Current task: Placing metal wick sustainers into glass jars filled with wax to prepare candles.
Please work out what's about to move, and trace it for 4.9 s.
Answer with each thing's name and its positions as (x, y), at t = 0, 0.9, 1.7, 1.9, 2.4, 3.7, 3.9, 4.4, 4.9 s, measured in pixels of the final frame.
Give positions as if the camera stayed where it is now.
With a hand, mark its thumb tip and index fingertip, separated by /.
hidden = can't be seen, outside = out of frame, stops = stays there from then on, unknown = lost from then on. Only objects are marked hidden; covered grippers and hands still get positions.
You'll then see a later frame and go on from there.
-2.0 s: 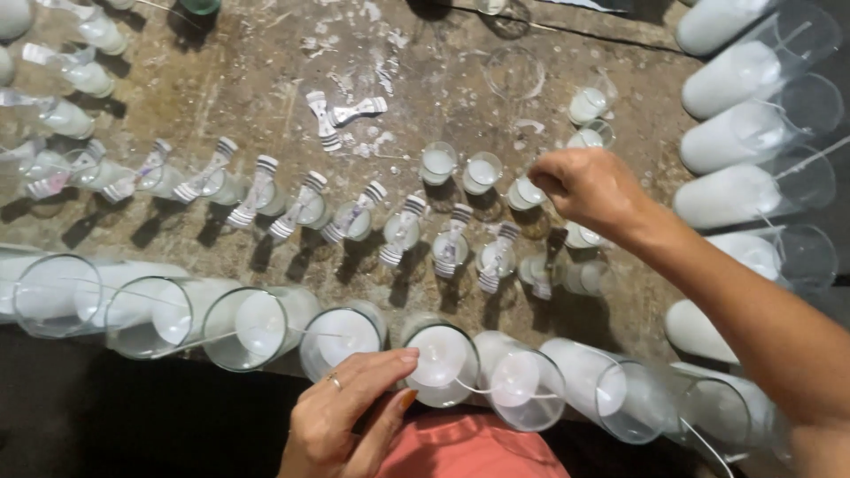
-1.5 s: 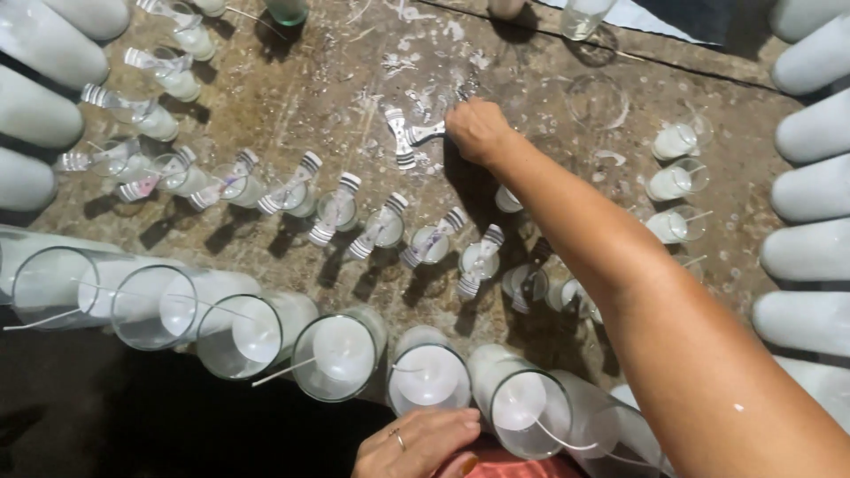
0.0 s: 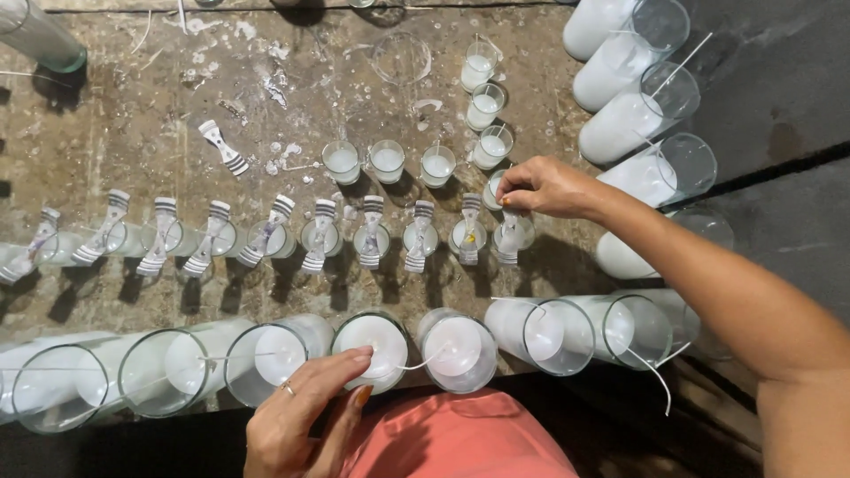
bow-shaped metal wick holder: (223, 147) (223, 147) (228, 140) (270, 118) (510, 158) (522, 181) (521, 179) hidden hidden
left hand: (365, 391)/(367, 360) (343, 387)/(342, 356) (307, 423)/(310, 391) (320, 412)/(313, 386) (354, 390)/(359, 363) (365, 447)/(362, 426) (333, 472)/(328, 452) outside outside
right hand: (505, 202)/(504, 208) (518, 207)/(508, 193) (257, 159)/(257, 154) (313, 125)/(311, 124) (544, 154)/(528, 159) (541, 166)/(532, 165) (538, 158)/(532, 151) (316, 316)/(293, 277) outside

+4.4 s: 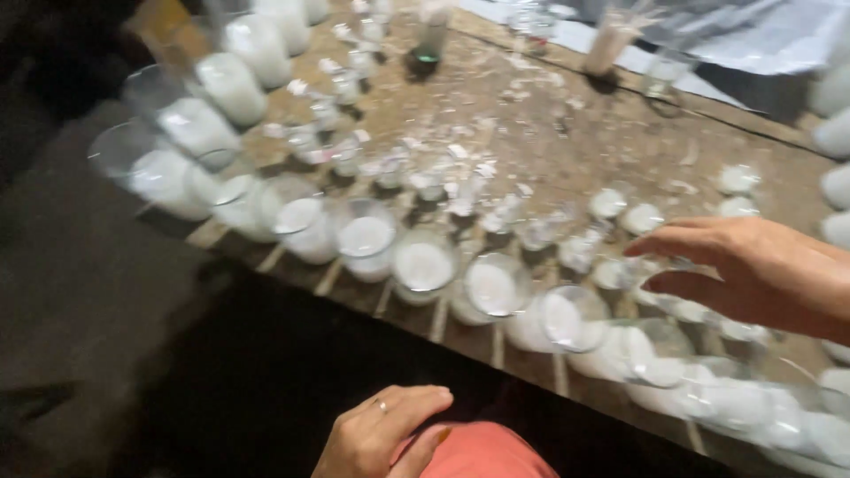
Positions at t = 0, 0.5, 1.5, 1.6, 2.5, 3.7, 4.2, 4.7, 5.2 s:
left hand: (446, 424)/(447, 400) (297, 417)/(305, 384) unknown
right hand: (652, 290)/(628, 255) (436, 275)/(408, 240) (22, 70)/(23, 43) (8, 70)/(8, 37) outside outside outside outside outside

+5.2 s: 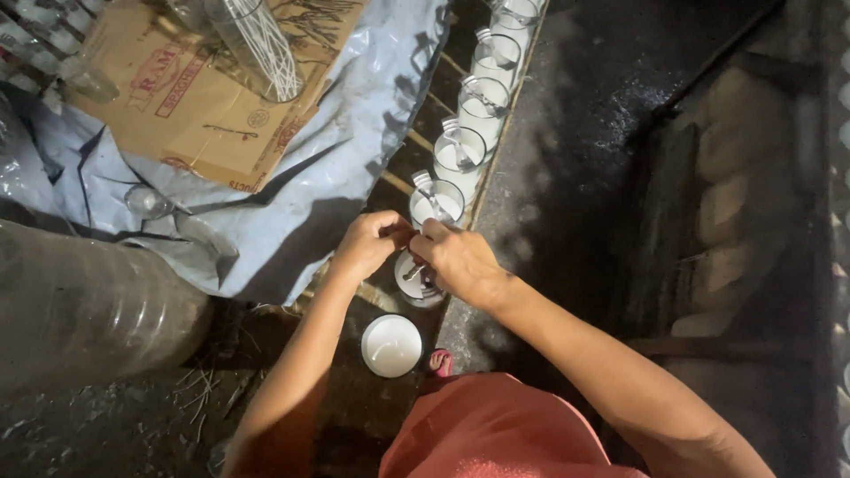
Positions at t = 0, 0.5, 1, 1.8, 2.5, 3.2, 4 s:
stack of metal wick holders: (422, 266) (495, 231) (542, 220) (534, 181) (544, 160) (567, 139) (556, 127)
bow-shaped metal wick holder: (482, 97) (482, 97) (482, 97) (482, 97) (482, 97) (488, 120) (482, 110)
left hand: (414, 237)/(414, 233) (445, 184)/(444, 164) (430, 196)/(428, 195) (451, 141)/(462, 126) (467, 128)/(465, 129) (484, 120)/(479, 115) (467, 96)/(474, 91)
right hand: (438, 266)/(420, 256) (475, 195)/(467, 214) (528, 204)/(519, 215) (518, 167)/(511, 180) (530, 149)/(525, 163) (551, 129)/(540, 141) (539, 115)/(538, 134)

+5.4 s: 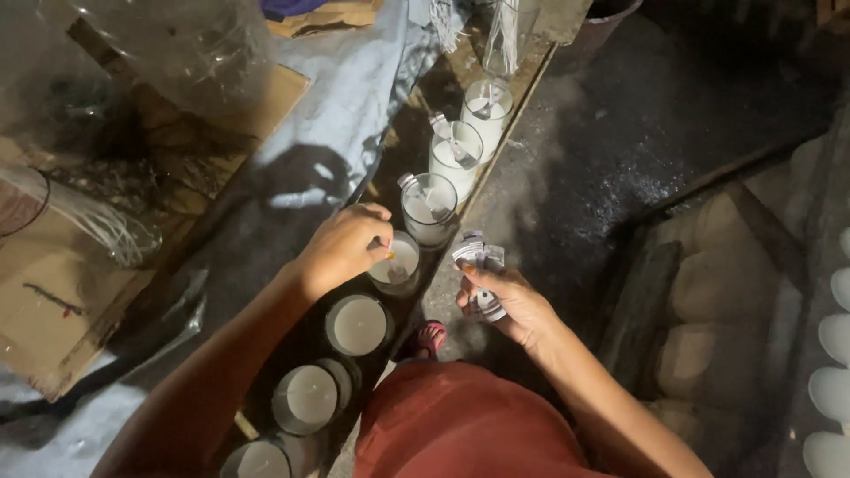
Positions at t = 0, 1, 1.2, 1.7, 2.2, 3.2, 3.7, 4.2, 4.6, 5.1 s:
stack of metal wick holders: (481, 275) (484, 272) (494, 268) (496, 249) (506, 242) (538, 221) (559, 242) (563, 256) (582, 320) outside
bow-shaped metal wick holder: (424, 198) (428, 208) (422, 210) (461, 218) hidden hidden hidden hidden hidden hidden
bow-shaped metal wick holder: (450, 138) (450, 138) (450, 138) (450, 138) (458, 158) (504, 111) hidden hidden hidden hidden
bow-shaped metal wick holder: (487, 100) (487, 100) (487, 100) (487, 100) (487, 100) (478, 117) (475, 124) (500, 102) (611, 145) outside
left hand: (387, 251)/(388, 250) (427, 205)/(420, 198) (419, 201)/(416, 199) (435, 189)/(446, 181) (453, 150)/(447, 143) (516, 139)/(527, 134) (487, 103)/(487, 107) (506, 62)/(512, 66) (635, 98)/(654, 96) outside
right hand: (460, 266)/(466, 289) (467, 269)/(467, 276) (476, 263)/(477, 270) (503, 225)/(480, 243) (489, 234)/(488, 245) (521, 218)/(517, 223) (545, 239)/(541, 246) (558, 251)/(544, 241) (575, 315)/(565, 303) outside

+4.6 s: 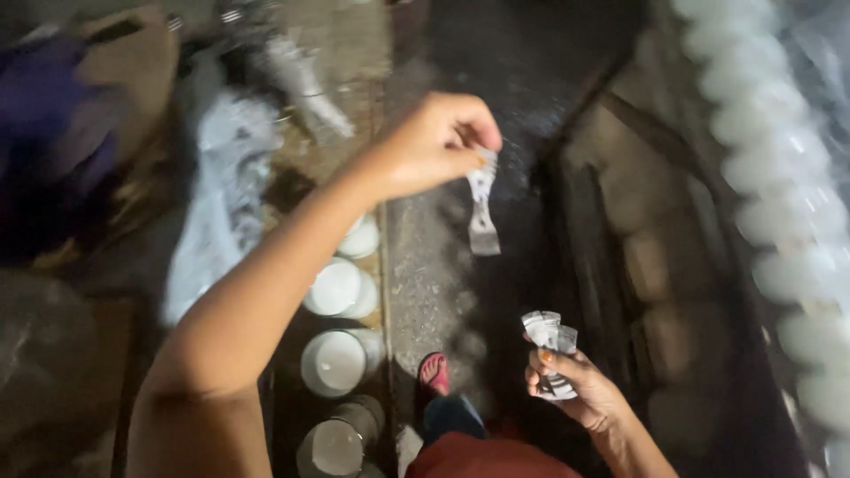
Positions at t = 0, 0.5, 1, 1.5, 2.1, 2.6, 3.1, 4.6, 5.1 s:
stack of metal wick holders: (551, 353) outside outside outside hidden hidden outside hidden hidden
bow-shaped metal wick holder: (482, 202) outside outside outside hidden hidden hidden outside outside
left hand: (477, 160)/(493, 153) outside outside outside unknown
right hand: (543, 357)/(529, 339) outside outside outside outside unknown

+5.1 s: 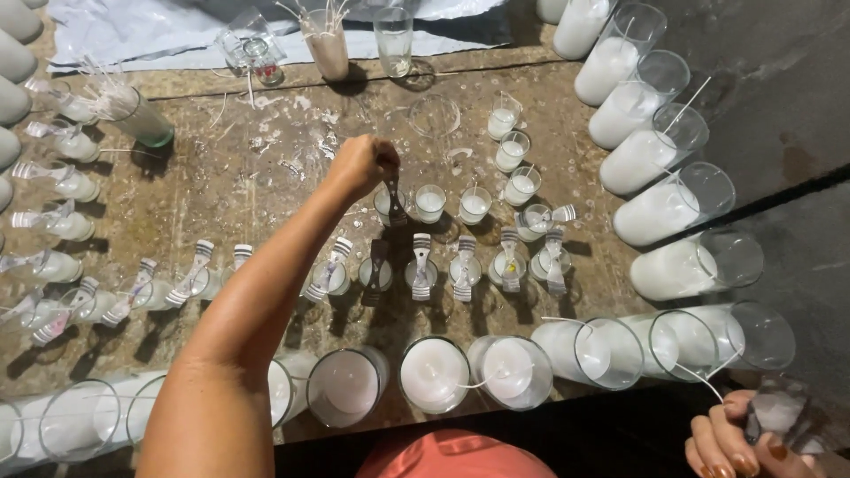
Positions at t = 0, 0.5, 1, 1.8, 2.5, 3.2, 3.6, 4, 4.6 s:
stack of metal wick holders: (784, 414) (769, 409) (600, 276) (491, 197) (350, 303) (334, 442) (336, 441) (347, 432) (403, 344)
bow-shaped metal wick holder: hidden hidden hidden hidden (473, 157) (432, 188) (435, 192) (434, 193) (438, 199)
left hand: (390, 170)/(398, 167) (391, 178)/(398, 173) (438, 171)/(442, 163) (500, 156)/(504, 160) (336, 262)/(342, 244) (313, 419)/(319, 393) (317, 414)/(322, 392) (333, 403)/(336, 378) (392, 310)/(393, 283)
right hand: (761, 433)/(725, 402) (759, 426)/(713, 399) (593, 290)/(567, 278) (510, 193)/(495, 205) (500, 138)/(499, 138) (432, 163)/(425, 168) (433, 161)/(428, 168) (432, 163)/(429, 170) (446, 288)/(448, 294)

